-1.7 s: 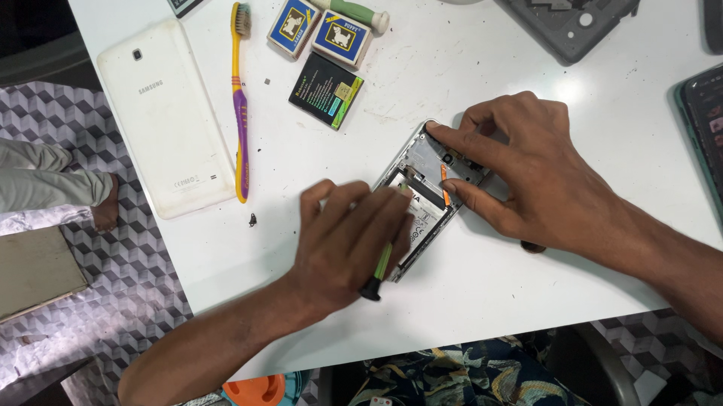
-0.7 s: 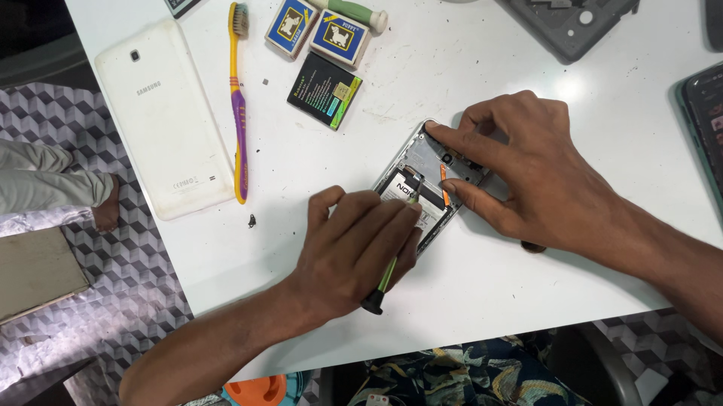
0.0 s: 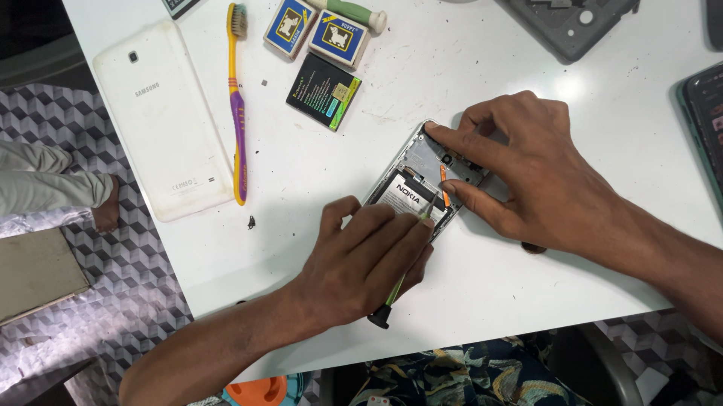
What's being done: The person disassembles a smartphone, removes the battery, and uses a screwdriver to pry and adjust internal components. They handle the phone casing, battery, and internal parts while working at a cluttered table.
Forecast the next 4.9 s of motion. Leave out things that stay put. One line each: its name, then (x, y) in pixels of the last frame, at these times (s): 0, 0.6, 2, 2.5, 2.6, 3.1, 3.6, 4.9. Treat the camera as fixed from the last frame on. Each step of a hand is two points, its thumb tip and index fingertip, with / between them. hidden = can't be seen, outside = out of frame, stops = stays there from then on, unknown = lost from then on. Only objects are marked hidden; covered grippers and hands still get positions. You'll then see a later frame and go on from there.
green and black screwdriver: (396, 286) (390, 281) (391, 285) (374, 272) (373, 272) (341, 266) (346, 239) (384, 239)
left hand: (421, 245)/(421, 220) (421, 245)/(421, 221) (423, 248)/(430, 224) (420, 259)/(433, 232) (420, 264)/(432, 239) (391, 229)/(399, 217) (386, 210)/(386, 183) (413, 226)/(414, 199)
right hand: (455, 198)/(436, 136) (455, 198)/(436, 136) (464, 181)/(435, 142) (460, 183)/(435, 142) (460, 183)/(434, 140) (459, 194)/(445, 155) (485, 247)/(462, 232) (496, 250)/(440, 207)

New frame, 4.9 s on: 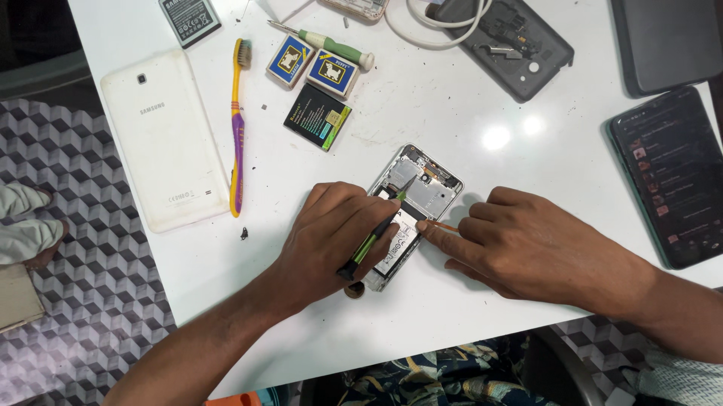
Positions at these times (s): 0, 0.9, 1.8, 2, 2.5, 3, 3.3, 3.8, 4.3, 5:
opened silver Nokia phone: (407, 214) (389, 222) (403, 195) (405, 193) (404, 194) (406, 192) (405, 192) (405, 195) (413, 197) (413, 184)
green and black screwdriver: (367, 245) (358, 227) (305, 184) (307, 183) (306, 185) (303, 186) (299, 185) (320, 190) (349, 210) (327, 195)
white Nokia battery: (398, 237) (382, 242) (398, 215) (400, 213) (407, 212) (402, 212) (401, 213) (403, 212) (412, 215) (417, 203)
left hand: (393, 234)/(396, 208) (375, 233)/(382, 198) (321, 168)/(329, 152) (323, 167)/(330, 151) (324, 167)/(330, 153) (319, 166)/(326, 154) (318, 166)/(324, 148) (349, 186)/(349, 157) (375, 215)/(380, 183) (354, 196)/(361, 170)
right hand: (466, 258)/(417, 219) (450, 228)/(426, 187) (409, 266)/(406, 186) (411, 256)/(407, 190) (419, 253)/(417, 189) (414, 260)/(414, 196) (412, 265)/(410, 197) (425, 218)/(442, 146) (431, 197)/(448, 105) (450, 189)/(461, 160)

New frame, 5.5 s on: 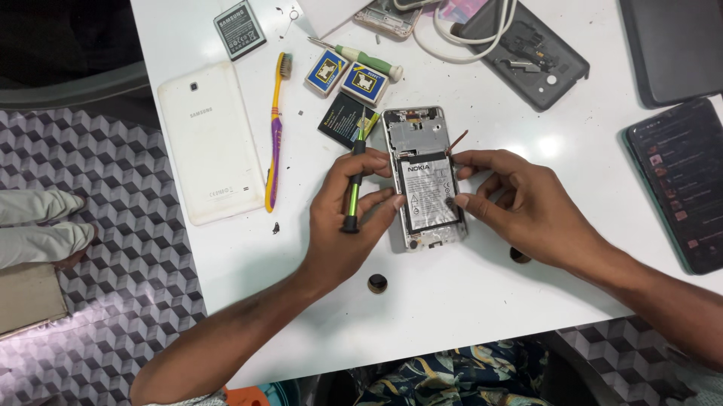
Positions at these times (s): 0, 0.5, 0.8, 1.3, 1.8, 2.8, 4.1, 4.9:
opened silver Nokia phone: (425, 178) (415, 180) (401, 167) (311, 41) (328, 29) stops
green and black screwdriver: (355, 189) (343, 188) (321, 184) (229, 63) (252, 40) (298, 206) (315, 183) (342, 205)
black phone frame with white plate: hidden outside outside outside outside outside (387, 149) (421, 183)
white Nokia battery: (429, 194) (417, 194) (397, 185) (312, 53) (325, 40) (324, 33) stops
left hand: (398, 202)/(383, 164) (388, 198)/(369, 163) (368, 184)/(340, 157) (277, 49)/(244, 35) (280, 28)/(266, 11) (310, 183)/(296, 154) (355, 175)/(345, 146) (373, 204)/(368, 179)
right hand: (461, 205)/(459, 165) (465, 189)/(455, 160) (474, 186)/(462, 155) (471, 188)/(464, 154) (468, 181)/(463, 149) outside (406, 179)/(407, 141) (445, 171)/(449, 116)

